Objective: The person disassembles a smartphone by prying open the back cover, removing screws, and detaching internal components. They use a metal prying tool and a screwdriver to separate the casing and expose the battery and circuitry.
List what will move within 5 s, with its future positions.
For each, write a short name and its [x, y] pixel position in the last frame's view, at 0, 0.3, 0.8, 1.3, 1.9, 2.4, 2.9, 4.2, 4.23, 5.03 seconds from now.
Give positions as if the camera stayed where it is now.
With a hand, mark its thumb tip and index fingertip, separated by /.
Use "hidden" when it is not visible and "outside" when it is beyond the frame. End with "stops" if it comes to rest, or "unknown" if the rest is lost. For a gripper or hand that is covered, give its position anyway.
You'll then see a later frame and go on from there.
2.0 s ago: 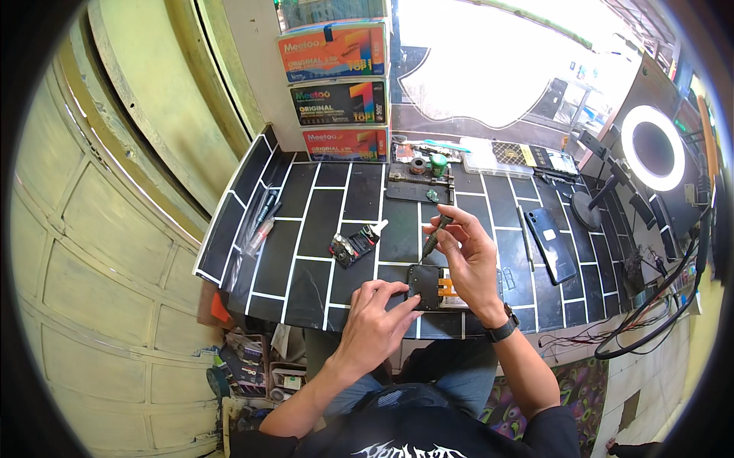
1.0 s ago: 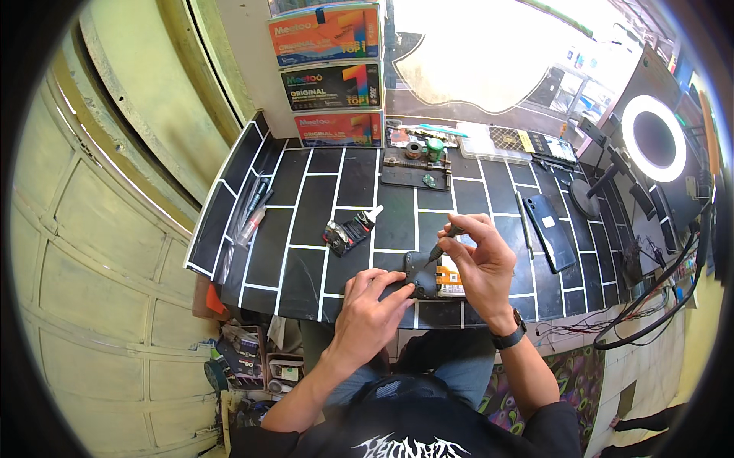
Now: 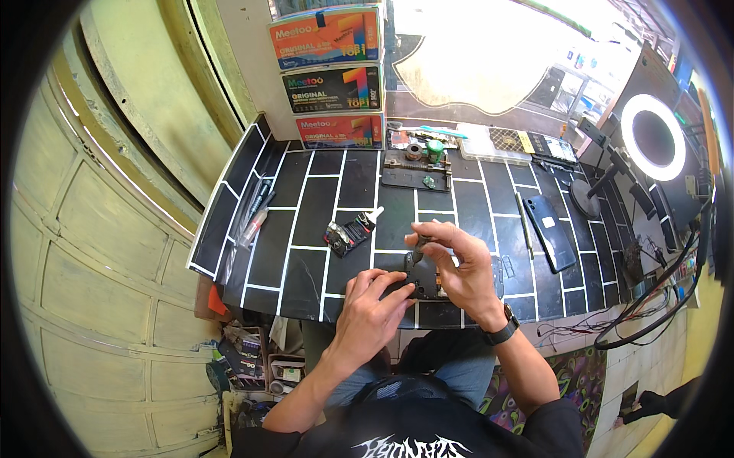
dark green precision screwdriver: [417, 251] [420, 244] [420, 245] [423, 245] [435, 240] [501, 217] [555, 244] [466, 243] [465, 244] [531, 224]
dark phone back cover: [549, 234] [549, 234] [549, 234] [549, 234] [549, 234] [549, 234] [549, 234] [454, 224] stops
left hand: [408, 304]/[411, 286] [407, 304]/[411, 285] [407, 304]/[410, 286] [407, 304]/[409, 286] [407, 281]/[403, 264] [433, 222]/[428, 218] [433, 210]/[429, 208] [405, 180]/[404, 180] [404, 179]/[403, 181] [445, 206]/[449, 201]
right hand: [414, 254]/[414, 225] [424, 246]/[416, 223] [418, 250]/[414, 222] [423, 248]/[420, 220] [439, 239]/[444, 205] [519, 210]/[528, 186] [558, 224]/[563, 206] [481, 243]/[472, 233] [476, 246]/[466, 235] [518, 216]/[514, 208]

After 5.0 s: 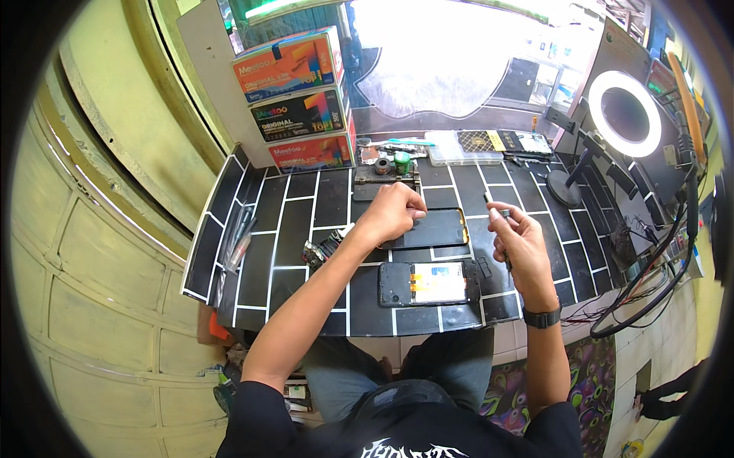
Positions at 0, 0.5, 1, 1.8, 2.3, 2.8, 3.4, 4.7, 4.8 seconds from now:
dark green precision screwdriver: [505, 223] [437, 252] [430, 256] [430, 252] [409, 263] [419, 255] [418, 253] [428, 256] [428, 255]
left hand: [420, 215]/[423, 210] [383, 297]/[386, 284] [390, 316]/[392, 301] [390, 316]/[392, 301] [389, 315]/[391, 300] [391, 313]/[392, 299] [389, 309]/[391, 298] [404, 290]/[402, 274] [404, 291]/[403, 275]
right hand: [489, 217]/[486, 209] [436, 253]/[443, 217] [426, 256]/[429, 221] [422, 251]/[431, 215] [412, 272]/[402, 244] [422, 262]/[410, 233] [427, 261]/[410, 229] [434, 251]/[432, 219] [433, 251]/[431, 221]

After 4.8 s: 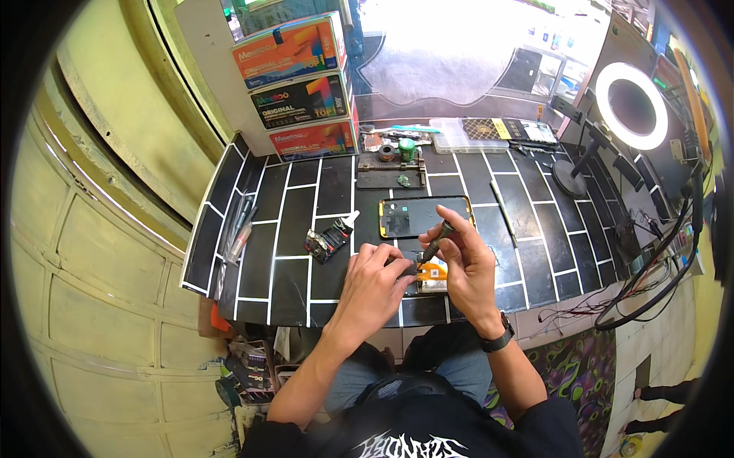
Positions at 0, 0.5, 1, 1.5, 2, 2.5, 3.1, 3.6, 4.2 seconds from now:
dark green precision screwdriver: [435, 244] [425, 249] [449, 239] [458, 243] [453, 248] [399, 265] [373, 235] [376, 244] [381, 244]
silver metal prying tool: [503, 213] [503, 213] [503, 213] [503, 213] [503, 213] [504, 207] [472, 243] [469, 258] [468, 263]
left hand: [409, 280]/[408, 264] [407, 280]/[408, 266] [409, 272]/[412, 264] [406, 277]/[411, 268] [416, 267]/[417, 249] [385, 274]/[391, 260] [387, 252]/[388, 241] [393, 257]/[393, 246] [398, 259]/[395, 247]
right hand: [440, 240]/[437, 208] [426, 248]/[415, 219] [455, 233]/[462, 198] [467, 235]/[475, 204] [459, 237]/[466, 207] [496, 219]/[514, 201] [456, 248]/[469, 233] [448, 263]/[463, 252] [446, 267]/[460, 257]

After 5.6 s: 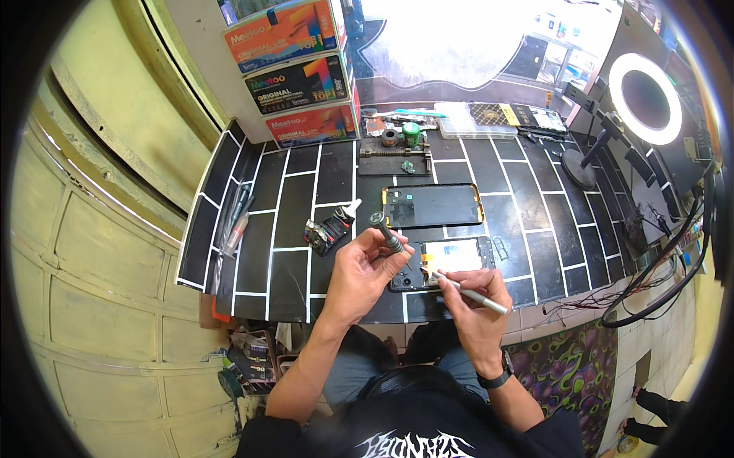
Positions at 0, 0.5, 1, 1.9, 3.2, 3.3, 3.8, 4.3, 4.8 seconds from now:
dark green precision screwdriver: [390, 237] [392, 232] [409, 226] [410, 227] [403, 229] [408, 227] [414, 229] [419, 232] [420, 230]
silver metal prying tool: [470, 294] [449, 312] stops
left hand: [409, 256]/[404, 240] [411, 253]/[404, 237] [421, 245]/[414, 231] [424, 247]/[417, 234] [424, 239]/[418, 228] [425, 236]/[419, 223] [427, 239]/[426, 229] stops
right hand: [443, 282]/[460, 283] [429, 295]/[446, 301] stops

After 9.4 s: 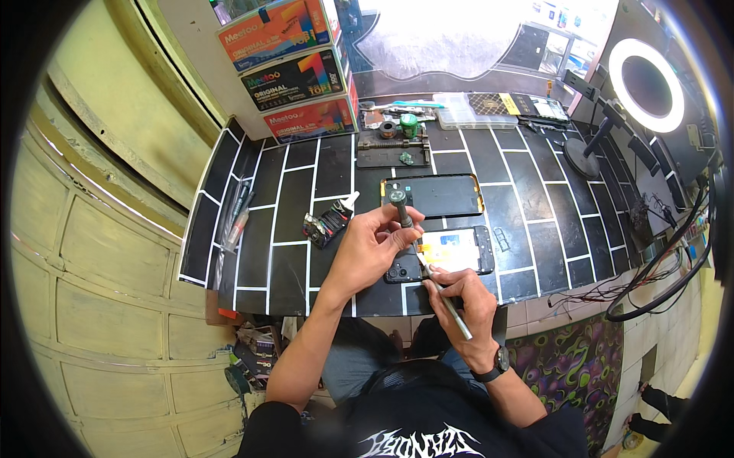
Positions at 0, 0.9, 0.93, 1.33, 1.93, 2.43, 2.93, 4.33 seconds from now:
dark green precision screwdriver: [405, 218] [413, 229] [411, 226] [420, 230] [415, 221] [386, 196] [389, 184] [442, 237]
silver metal prying tool: [448, 303] [448, 308] [448, 308] [449, 306] [449, 304] [540, 223] [527, 225] [527, 225]
left hand: [422, 232]/[422, 219] [423, 241]/[423, 222] [423, 240]/[424, 220] [431, 250]/[421, 227] [432, 246]/[422, 226] [413, 218]/[402, 201] [417, 204]/[407, 191] [401, 291]/[405, 258]

